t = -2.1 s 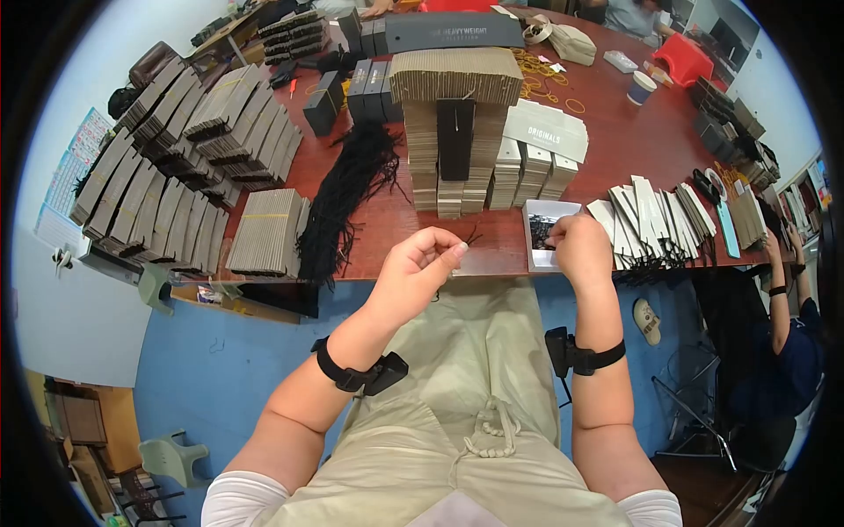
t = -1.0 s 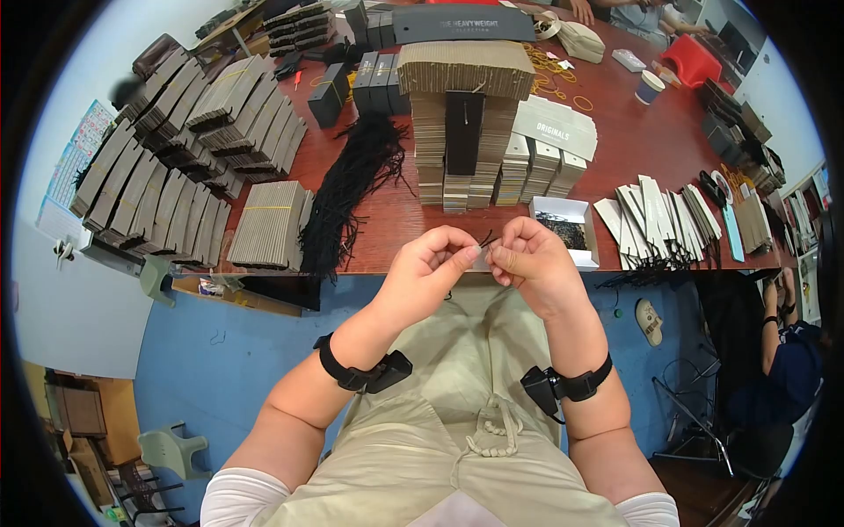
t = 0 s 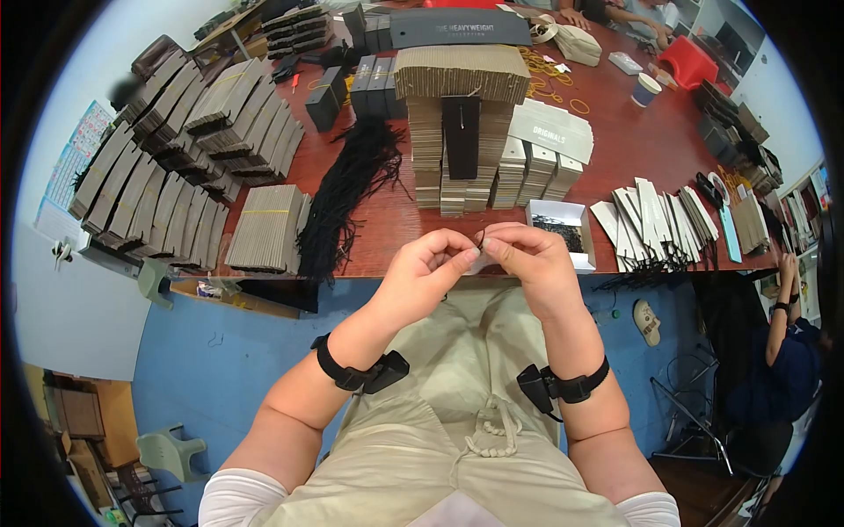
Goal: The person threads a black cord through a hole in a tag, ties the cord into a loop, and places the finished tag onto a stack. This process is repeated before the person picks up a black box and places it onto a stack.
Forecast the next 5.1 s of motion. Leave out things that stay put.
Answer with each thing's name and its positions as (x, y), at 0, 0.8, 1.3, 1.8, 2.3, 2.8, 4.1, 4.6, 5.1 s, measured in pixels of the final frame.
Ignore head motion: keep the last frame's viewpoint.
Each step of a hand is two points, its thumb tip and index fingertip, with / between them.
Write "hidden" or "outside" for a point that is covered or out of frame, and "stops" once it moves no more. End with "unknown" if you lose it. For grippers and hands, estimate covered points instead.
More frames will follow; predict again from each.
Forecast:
black cord: (480, 244) (482, 258) (462, 271) (482, 238) (487, 243) (496, 245) (468, 254) (469, 259) (480, 267)
left hand: (473, 256)/(474, 251) (472, 267)/(475, 268) (468, 252)/(468, 247) (464, 248)/(459, 249) (459, 255)/(463, 239) (460, 266)/(462, 254) (456, 251)/(455, 249) (456, 255)/(456, 261) (463, 277)/(460, 291)
right hand: (490, 247)/(485, 239) (494, 252)/(490, 249) (462, 278)/(465, 273) (477, 252)/(481, 250) (487, 249)/(498, 251) (487, 258)/(497, 253) (482, 259)/(480, 238) (480, 262)/(479, 257) (492, 262)/(489, 260)

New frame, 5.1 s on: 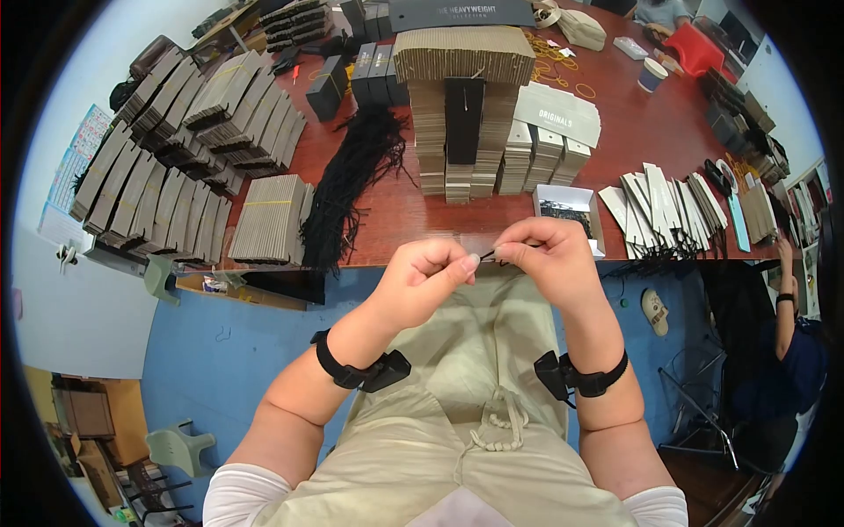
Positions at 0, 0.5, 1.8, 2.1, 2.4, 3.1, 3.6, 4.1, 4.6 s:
black cord: (487, 254) (469, 265) (450, 199) (467, 114) (455, 119) (449, 134) (447, 140) (448, 145) (461, 162)
grey paper tag: (561, 112) (561, 112) (480, 141) (473, 143) (467, 134) (459, 110) (477, 123) (436, 186) (447, 184)
left hand: (470, 264)/(467, 278) (462, 247)/(472, 242) (440, 191)/(456, 209) (454, 134)/(469, 156) (439, 139)/(447, 160) (433, 163)/(440, 190) (431, 170)/(438, 197) (425, 181)/(438, 207) (420, 206)/(434, 216)
right hand: (499, 249)/(496, 246) (493, 263)/(496, 253) (490, 161)/(499, 154) (477, 166)/(487, 159) (472, 154)/(493, 142) (447, 117)/(485, 98) (470, 132)/(493, 121) (460, 153)/(455, 150) (495, 110)/(490, 120)

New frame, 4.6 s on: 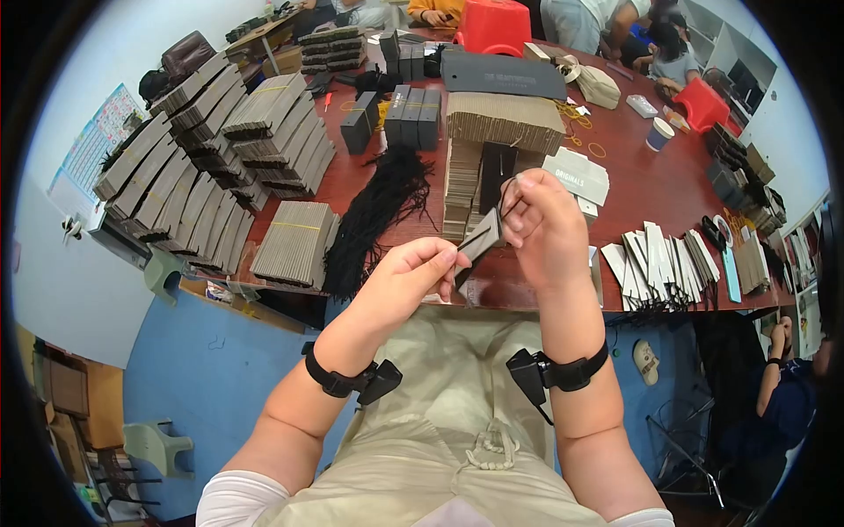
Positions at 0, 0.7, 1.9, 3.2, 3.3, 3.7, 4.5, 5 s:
black cord: (493, 219) (490, 232) (491, 271) (504, 289) (512, 294) (513, 304) (664, 296) hidden
grey paper tag: (480, 237) (488, 272) (474, 280) (493, 289) (489, 290) (489, 297) (657, 258) (657, 244)
left hand: (453, 253)/(462, 263) (461, 243)/(480, 225) (480, 304)/(485, 256) (486, 300)/(506, 250) (477, 299)/(501, 260) (492, 316)/(509, 279) (417, 257)/(416, 243) (420, 261)/(418, 254)
right hand: (528, 179)/(522, 186) (495, 243)/(483, 221) (482, 263)/(488, 257) (512, 293)/(520, 309) (529, 295)/(544, 312) (527, 317)/(543, 333) (676, 280)/(665, 292) (645, 265)/(656, 253)

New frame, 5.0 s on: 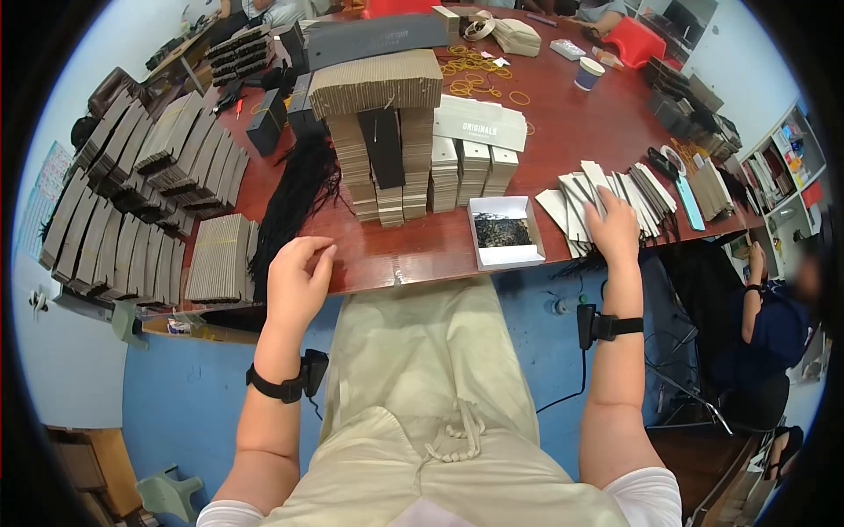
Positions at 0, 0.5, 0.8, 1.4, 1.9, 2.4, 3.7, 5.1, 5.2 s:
grey paper tag: (597, 182) (599, 183) (614, 178) hidden hidden hidden hidden hidden hidden
black cord: hidden hidden hidden hidden hidden (370, 268) (384, 257) (417, 251) (417, 251)
pile of strung tags: (607, 207) (610, 202) (624, 199) (613, 201) stops
left hand: (330, 251)/(327, 245) (336, 256)/(335, 249) (337, 259)/(336, 252) (306, 247)/(301, 240) (321, 241)/(317, 233) (343, 242)/(367, 263) (386, 267)/(392, 271) (404, 258)/(405, 257) (404, 259)/(405, 258)
right hand: (587, 206)/(598, 192) (567, 230)/(577, 200) (584, 216)/(593, 189) (498, 228)/(496, 206) (389, 262)/(380, 241) (376, 259)/(371, 253) (390, 261)/(379, 254) (438, 244)/(448, 237) (435, 244)/(446, 238)

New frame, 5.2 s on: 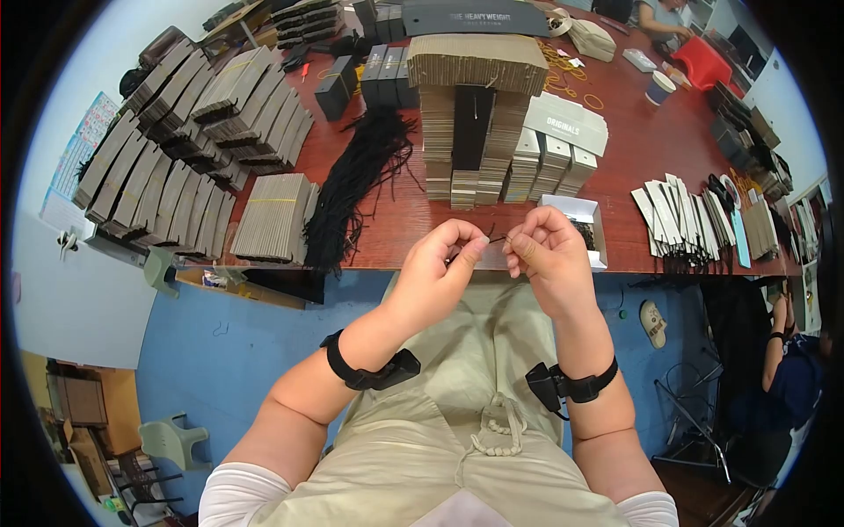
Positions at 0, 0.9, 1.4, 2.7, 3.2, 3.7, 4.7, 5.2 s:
black cord: (493, 238) (478, 243) (483, 271) (488, 242) (498, 240) (492, 239) (476, 258) (484, 270)
left hand: (479, 245)/(479, 244) (477, 251)/(479, 245) (468, 272)/(465, 269) (469, 255)/(473, 237) (475, 266)/(473, 257) (469, 244)/(474, 248) (466, 251)/(468, 258) (467, 265)/(463, 277)
right hand: (515, 235)/(526, 230) (497, 237)/(486, 230) (506, 263)/(503, 253) (493, 248)/(504, 248) (488, 256)/(501, 256) (486, 253)/(500, 249) (487, 263)/(482, 257) (498, 269)/(497, 268)

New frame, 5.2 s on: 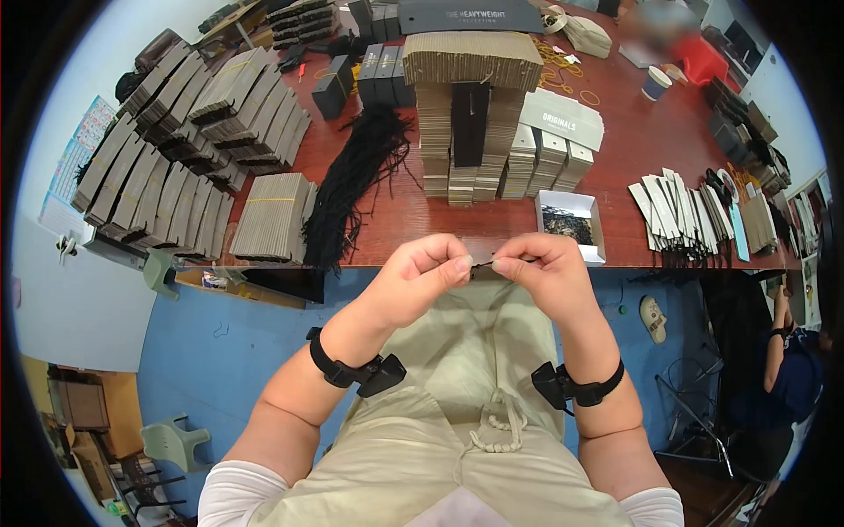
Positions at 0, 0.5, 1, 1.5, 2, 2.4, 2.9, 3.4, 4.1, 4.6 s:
black cord: (483, 265) (489, 255) (456, 230) (451, 226) (458, 172) (462, 123) (459, 119) (457, 135) (450, 153) (455, 171)
grey paper tag: (564, 119) (564, 119) (550, 109) (557, 112) (477, 145) (475, 133) (460, 114) (457, 117) (434, 186) (431, 199)
left hand: (465, 261)/(462, 273) (486, 251)/(492, 266) (445, 230)/(454, 250) (442, 233)/(450, 251) (446, 169)/(461, 182) (441, 134)/(453, 150) (441, 133)/(451, 154) (441, 159)/(450, 181) (435, 205)/(447, 220) (420, 230)/(435, 224)
right hand: (496, 264)/(495, 263) (496, 263)/(497, 254) (560, 129)/(564, 107) (589, 104)/(593, 97) (490, 157)/(492, 158) (481, 150)/(489, 156) (475, 125)/(502, 108) (465, 122)/(488, 98) (461, 189)/(455, 166) (480, 136)/(472, 137)

